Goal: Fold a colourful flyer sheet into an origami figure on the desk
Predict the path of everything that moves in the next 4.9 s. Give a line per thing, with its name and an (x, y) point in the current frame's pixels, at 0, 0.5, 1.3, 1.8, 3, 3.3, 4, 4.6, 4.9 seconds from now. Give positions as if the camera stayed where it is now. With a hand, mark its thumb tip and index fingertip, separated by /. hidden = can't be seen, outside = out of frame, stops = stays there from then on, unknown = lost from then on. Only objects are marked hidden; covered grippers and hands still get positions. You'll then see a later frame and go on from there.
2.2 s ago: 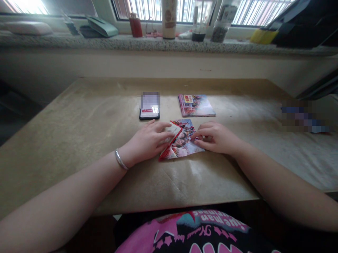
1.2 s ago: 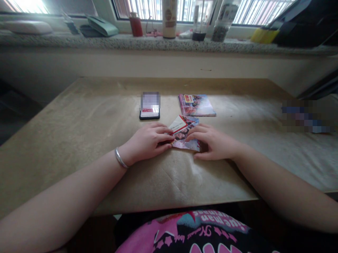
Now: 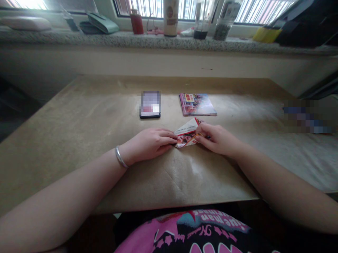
right hand: (195, 139)/(199, 140) (197, 135)/(202, 137) (191, 136)/(190, 131) (192, 138)/(195, 141) (189, 136)/(194, 139) (192, 134)/(196, 136) (185, 136)/(191, 138) stops

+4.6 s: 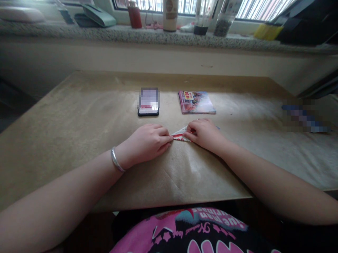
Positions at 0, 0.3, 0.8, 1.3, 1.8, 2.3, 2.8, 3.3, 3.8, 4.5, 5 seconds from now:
colourful folded flyer sheet: (183, 134) (182, 134) (176, 135) (176, 135) (176, 135) (175, 135) (182, 134) (192, 132) (191, 131) (183, 126) (183, 125)
left hand: (170, 144)/(173, 141) (170, 145)/(173, 141) (168, 145)/(172, 140) (168, 144)/(167, 143) (166, 143)/(165, 143) (163, 141)/(162, 142) (169, 146)/(176, 140) (172, 149)/(178, 140) (174, 152)/(181, 139) (170, 149)/(175, 146) (168, 149)/(176, 146)
right hand: (184, 134)/(188, 136) (183, 134)/(188, 135) (176, 135)/(182, 136) (177, 135)/(183, 137) (177, 135)/(183, 137) (177, 135)/(183, 138) (185, 135)/(189, 135) (198, 135)/(201, 135) (198, 133)/(199, 134) (181, 145)/(175, 143) (183, 145)/(175, 144)

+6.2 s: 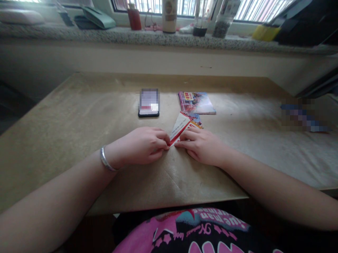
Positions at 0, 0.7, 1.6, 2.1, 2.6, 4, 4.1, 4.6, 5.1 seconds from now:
left hand: (163, 150)/(168, 152) (164, 151)/(170, 152) (166, 149)/(173, 151) (163, 151)/(169, 155) (162, 149)/(164, 155) (174, 138)/(169, 141) (172, 137)/(167, 140) (169, 134)/(164, 136) (166, 133)/(162, 135)
right hand: (184, 148)/(175, 146) (195, 139)/(186, 141) (211, 131)/(200, 134) (214, 131)/(203, 134) (214, 130)/(205, 135) (180, 140)/(181, 141) (182, 138)/(184, 140) (190, 133)/(191, 136) (196, 130)/(196, 133)

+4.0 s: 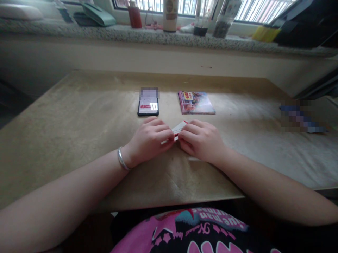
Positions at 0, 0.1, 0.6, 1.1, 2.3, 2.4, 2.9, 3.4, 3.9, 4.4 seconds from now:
colourful folded flyer sheet: (178, 129) (179, 130) (183, 128) (187, 127) (182, 131) (182, 130) (184, 126) stops
left hand: (174, 138)/(169, 141) (173, 136)/(168, 139) (169, 133)/(164, 135) (166, 132)/(162, 134) (174, 137)/(169, 140) (172, 136)/(168, 138) (168, 131)/(163, 134) (164, 129)/(159, 131) (163, 131)/(159, 132) (158, 131)/(155, 132)
right hand: (180, 139)/(182, 140) (183, 138)/(184, 139) (191, 133)/(192, 136) (197, 130)/(196, 132) (190, 136)/(188, 138) (192, 135)/(190, 137) (200, 130)/(198, 133) (204, 128)/(202, 129) (206, 127)/(205, 129) (204, 131)/(204, 132)

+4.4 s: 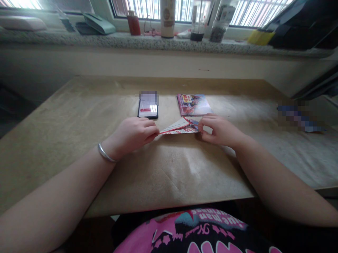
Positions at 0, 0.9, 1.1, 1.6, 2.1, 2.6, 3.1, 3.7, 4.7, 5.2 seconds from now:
colourful folded flyer sheet: (184, 126) (180, 131) (178, 132) (179, 135) (179, 138) (181, 136) (180, 135) (178, 137) (181, 135) (180, 132)
left hand: (157, 134)/(154, 135) (163, 141)/(170, 133) (166, 149)/(174, 131) (163, 148)/(177, 143) (177, 145)/(179, 126) (172, 135)/(183, 118) (169, 133)/(170, 133) (167, 143)/(170, 137) (181, 155)/(190, 141) (183, 151)/(185, 133)
right hand: (202, 133)/(202, 134) (200, 132)/(199, 135) (199, 133)/(197, 135) (188, 134)/(183, 127) (184, 140)/(177, 125) (190, 136)/(188, 133) (198, 138)/(191, 135) (197, 148)/(188, 141) (199, 138)/(193, 136) (196, 135)/(188, 135)

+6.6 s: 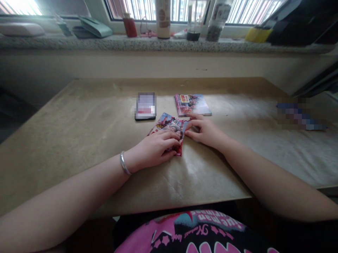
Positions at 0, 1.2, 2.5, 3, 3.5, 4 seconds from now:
colourful folded flyer sheet: (173, 130) (173, 127) (174, 128) (176, 123) (173, 121) (170, 122)
left hand: (176, 152)/(180, 149) (176, 154)/(183, 144) (172, 144)/(182, 127) (173, 142)/(169, 142) (169, 143)/(179, 139) (171, 143)/(178, 140)
right hand: (185, 133)/(185, 132) (187, 122)/(190, 121) (187, 127)/(186, 127) (187, 126)/(193, 123) (182, 129)/(183, 123) (181, 131)/(182, 130)

